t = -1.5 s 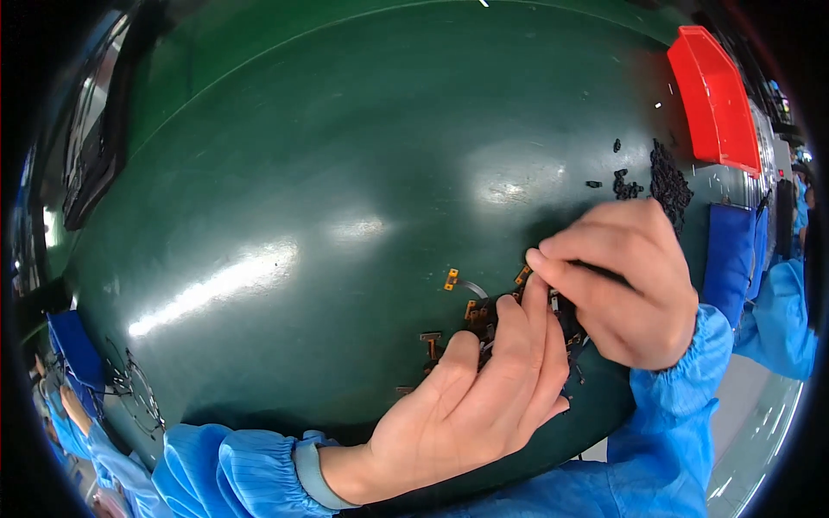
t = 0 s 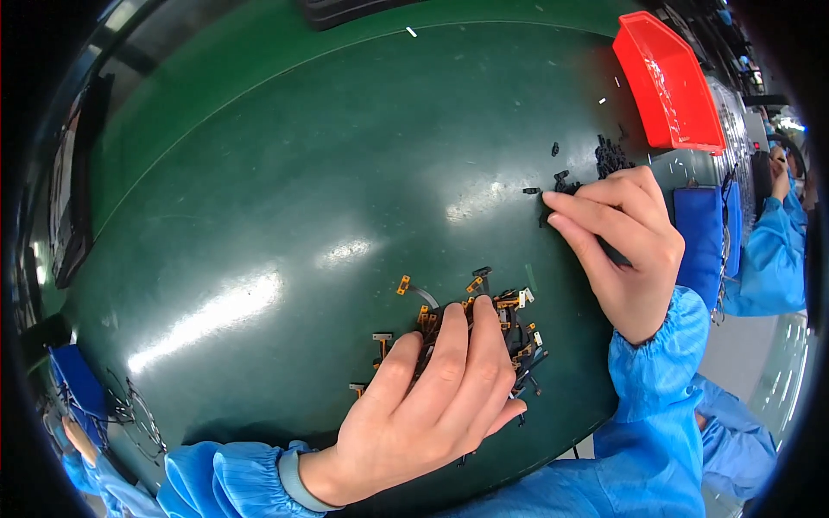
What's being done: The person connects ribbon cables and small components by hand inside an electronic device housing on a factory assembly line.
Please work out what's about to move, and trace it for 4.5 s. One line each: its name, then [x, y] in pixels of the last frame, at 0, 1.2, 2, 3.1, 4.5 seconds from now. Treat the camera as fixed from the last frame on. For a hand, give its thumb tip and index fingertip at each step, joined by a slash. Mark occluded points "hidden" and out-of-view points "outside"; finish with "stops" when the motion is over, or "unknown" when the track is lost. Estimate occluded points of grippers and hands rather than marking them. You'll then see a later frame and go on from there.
grey ribbon cable with orange tip: [409, 287] [409, 287] [409, 287] [428, 276] [432, 277]
small black rubber cap: hidden hidden [555, 228] [503, 252] [429, 268]
left hand: [517, 391]/[471, 328] [517, 395]/[470, 341] [498, 394]/[472, 332] [489, 387]/[430, 314] [491, 381]/[430, 317]
right hand: [554, 224]/[556, 200] [507, 282]/[500, 263] [613, 224]/[603, 205] [525, 255]/[523, 234] [464, 270]/[448, 251]

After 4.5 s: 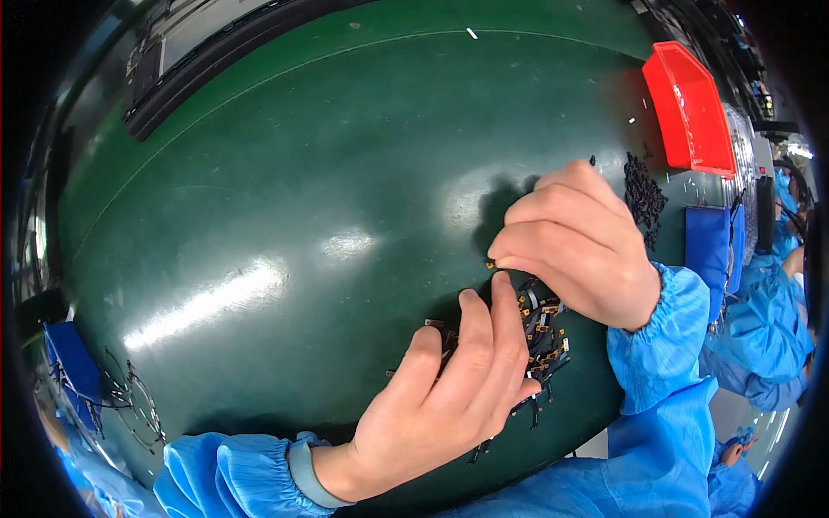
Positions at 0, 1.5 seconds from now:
left hand: [541, 368]/[484, 306] [130, 99]/[112, 120]
right hand: [523, 262]/[517, 240] [604, 233]/[609, 219]

